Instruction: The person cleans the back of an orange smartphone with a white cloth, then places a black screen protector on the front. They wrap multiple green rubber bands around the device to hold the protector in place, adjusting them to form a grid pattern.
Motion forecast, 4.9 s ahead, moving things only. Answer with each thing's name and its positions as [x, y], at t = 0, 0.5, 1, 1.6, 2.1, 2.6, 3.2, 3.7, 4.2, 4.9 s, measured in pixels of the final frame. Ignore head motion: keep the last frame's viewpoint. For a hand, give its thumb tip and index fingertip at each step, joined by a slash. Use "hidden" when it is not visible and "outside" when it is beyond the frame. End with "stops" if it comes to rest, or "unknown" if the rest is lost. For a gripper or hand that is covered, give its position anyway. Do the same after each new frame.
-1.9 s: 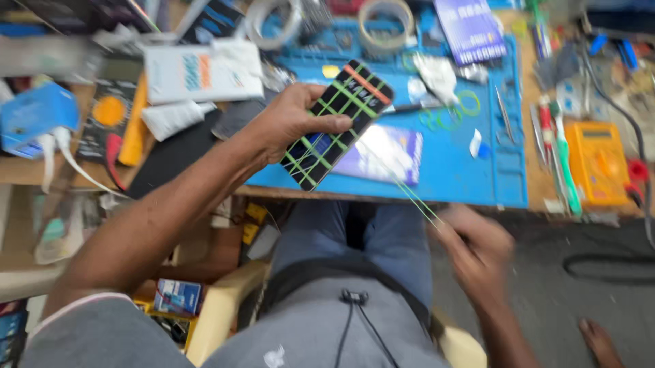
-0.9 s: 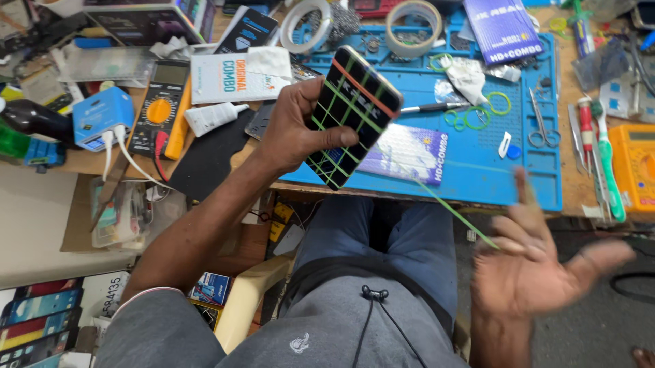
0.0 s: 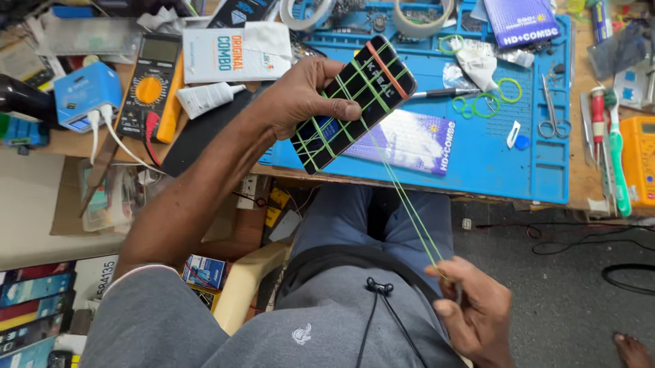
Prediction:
orange smartphone with black screen: [352, 104] [348, 106] [407, 169] [343, 109] [376, 176] [365, 157] [386, 169] [388, 166] [389, 163] [406, 152]
green rubber band: [407, 206] [424, 199] [392, 170] [396, 194] [399, 221] [392, 193] [401, 163] [402, 161] [407, 158] hidden
left hand: [355, 119]/[366, 97] [352, 135]/[355, 107] [397, 187]/[417, 160] [348, 124]/[358, 100] [362, 192]/[381, 162] [372, 175]/[386, 149] [389, 156]/[402, 146] [392, 154]/[401, 146] [396, 155]/[403, 144] [381, 147]/[375, 134]
right hand: [435, 295]/[433, 267] [560, 255]/[494, 241] [385, 232]/[390, 191] [407, 257]/[416, 244] [535, 245]/[441, 203] [385, 219]/[390, 213] [413, 173]/[435, 170] [411, 173]/[425, 161] [421, 164]/[437, 155] [419, 176]/[439, 148]

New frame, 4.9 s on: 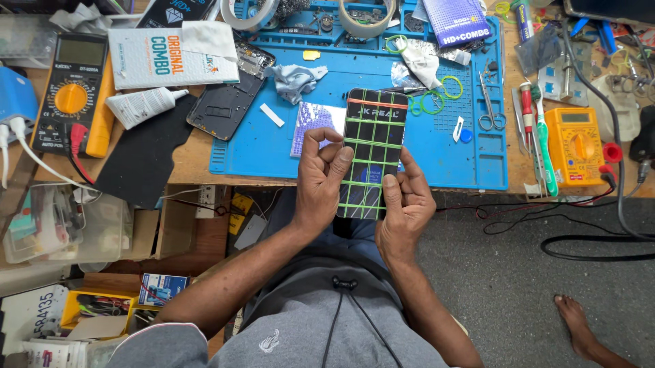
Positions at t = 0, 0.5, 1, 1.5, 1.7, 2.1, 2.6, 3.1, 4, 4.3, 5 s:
orange smartphone with black screen: [372, 154] [367, 162] [366, 164] [364, 165] [364, 169] [362, 159] [362, 160] [366, 143] [336, 119] [341, 117] [346, 110]
left hand: [348, 151]/[341, 139] [338, 129]/[341, 92] [338, 130]/[339, 95] [332, 130]/[335, 96] [332, 131]/[336, 97] [347, 144]/[336, 117] [348, 144]/[339, 121] [345, 134]/[335, 102] [298, 116]/[357, 97] [304, 104]/[361, 95] [309, 101]/[361, 89]
right hand: [385, 177]/[401, 149] [389, 183]/[401, 152] [387, 186]/[398, 156] [384, 187]/[395, 158] [385, 189]/[396, 161] [394, 167]/[403, 146] [400, 147]/[422, 121] [375, 153]/[394, 119] [407, 174]/[447, 111] [520, 170]/[560, 131] [322, 210]/[328, 169]

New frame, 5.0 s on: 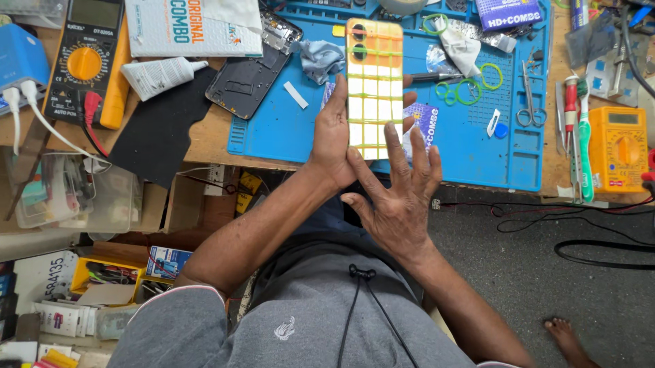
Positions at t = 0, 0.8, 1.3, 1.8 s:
orange smartphone with black screen: [375, 89] [388, 91] [438, 116] outside
left hand: [335, 76]/[393, 67] [342, 70]/[409, 60] [399, 140]/[388, 74] [392, 151]/[397, 100]
right hand: [340, 195]/[349, 152] [390, 198]/[439, 143] [457, 159]/[449, 137] [633, 264]/[631, 245]

